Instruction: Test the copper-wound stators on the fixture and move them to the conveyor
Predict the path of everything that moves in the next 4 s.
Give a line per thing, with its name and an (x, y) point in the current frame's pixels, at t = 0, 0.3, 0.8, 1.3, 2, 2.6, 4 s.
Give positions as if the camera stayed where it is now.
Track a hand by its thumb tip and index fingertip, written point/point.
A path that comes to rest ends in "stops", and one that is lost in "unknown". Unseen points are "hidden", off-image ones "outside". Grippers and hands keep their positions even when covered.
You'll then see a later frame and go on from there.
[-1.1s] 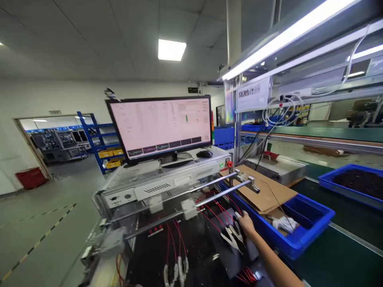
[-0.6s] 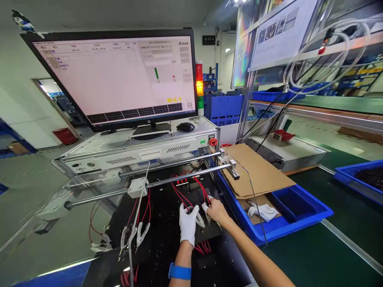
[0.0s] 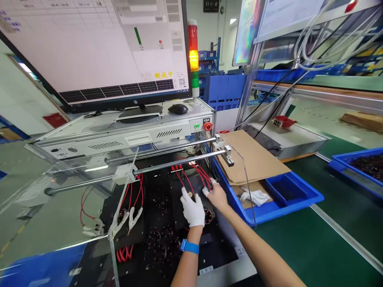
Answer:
copper-wound stator: (208, 216) (209, 216) outside hidden hidden hidden hidden
copper-wound stator: hidden hidden hidden (172, 266) (190, 195) stops
white test clip with red leads: (193, 209) (191, 203) (178, 221) stops
white test clip with red leads: (208, 191) (211, 191) (216, 189) (216, 189) (210, 187) (205, 198) (197, 195)
white test clip with red leads: (212, 187) (218, 189) (218, 189) (218, 189) (210, 197) (203, 204) (205, 195)
left hand: (195, 194)/(183, 188) (197, 195)/(182, 188) (186, 250)/(175, 232) (174, 274)/(178, 271) (186, 210)/(189, 195) (195, 205)/(198, 204) (192, 208)/(195, 205)
right hand: (206, 191)/(210, 180) (211, 225)/(212, 203) (241, 283)/(238, 261) unknown

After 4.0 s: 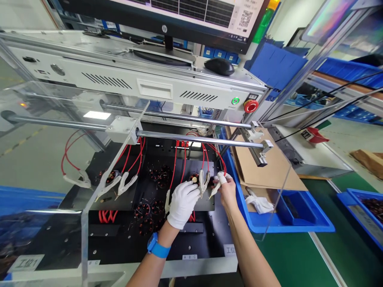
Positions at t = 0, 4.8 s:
copper-wound stator: (107, 177) outside
right hand: (219, 172)/(220, 173) outside

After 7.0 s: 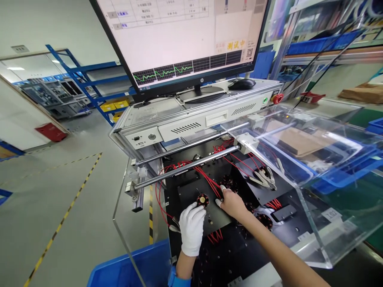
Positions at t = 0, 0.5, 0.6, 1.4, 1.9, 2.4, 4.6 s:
white test clip with red leads: hidden hidden hidden hidden hidden (280, 168) (266, 167)
white test clip with red leads: (220, 203) (218, 198) (218, 197) (213, 201) (210, 203) stops
white test clip with red leads: (175, 226) (175, 226) (175, 226) (175, 226) (175, 226) (173, 224) (183, 215)
right hand: (219, 198)/(221, 186) (210, 184)/(212, 185) (211, 183)/(213, 184) unknown

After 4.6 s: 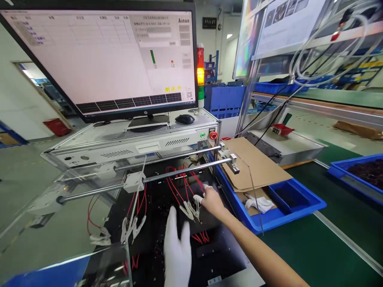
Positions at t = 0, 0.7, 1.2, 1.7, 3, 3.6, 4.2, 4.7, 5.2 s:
copper-wound stator: hidden (197, 203) (251, 271) hidden hidden hidden hidden hidden hidden
copper-wound stator: hidden hidden (195, 251) (199, 199) (197, 202) stops
white test clip with red leads: (187, 211) (178, 230) (177, 235) stops
white test clip with red leads: (195, 210) (212, 195) (223, 195) (223, 195) (206, 204) (206, 203) (206, 204) (196, 203) (196, 203)
white test clip with red leads: (199, 200) (216, 190) (224, 197) (224, 197) (224, 197) (224, 197) (224, 197) (221, 190) (214, 203)
left hand: (183, 223)/(177, 214) (181, 228)/(168, 216) (198, 247)/(196, 250) (200, 208)/(200, 199) (198, 213)/(200, 212) (205, 211)/(205, 214) (204, 211)/(205, 214) stops
right hand: (197, 196)/(203, 187) (207, 195)/(211, 184) (251, 262)/(246, 257) unknown

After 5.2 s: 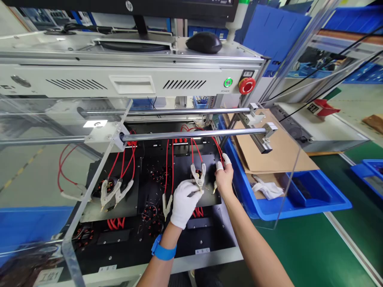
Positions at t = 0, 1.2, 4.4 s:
white test clip with red leads: (166, 206) (176, 191) hidden
left hand: (201, 190)/(202, 190) (174, 179)/(161, 172) (66, 262)/(79, 243)
right hand: (219, 161)/(223, 153) (197, 189)/(197, 194) (108, 178)/(130, 167)

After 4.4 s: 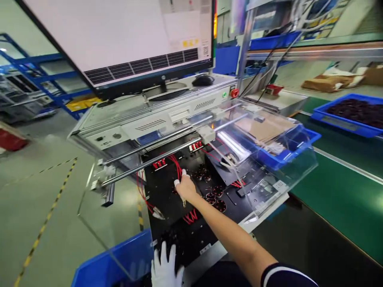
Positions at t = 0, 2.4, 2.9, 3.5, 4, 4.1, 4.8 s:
white test clip with red leads: (181, 191) (203, 180) (199, 181) (194, 192) (191, 187) (192, 186) (182, 184)
white test clip with red leads: (185, 187) (208, 178) (203, 176) (200, 191) (195, 183) (196, 183) (190, 173)
left hand: (172, 261)/(172, 245) (171, 198)/(168, 192) (178, 198)/(177, 195) (179, 198)/(180, 194) (178, 198)/(180, 195) (180, 198)/(181, 194) (182, 196)/(183, 193)
right hand: (178, 180)/(184, 170) (194, 202)/(190, 194) (197, 179)/(197, 172) (191, 183)/(195, 168) (190, 187)/(190, 175) (192, 183)/(191, 172) (183, 172)/(188, 165)

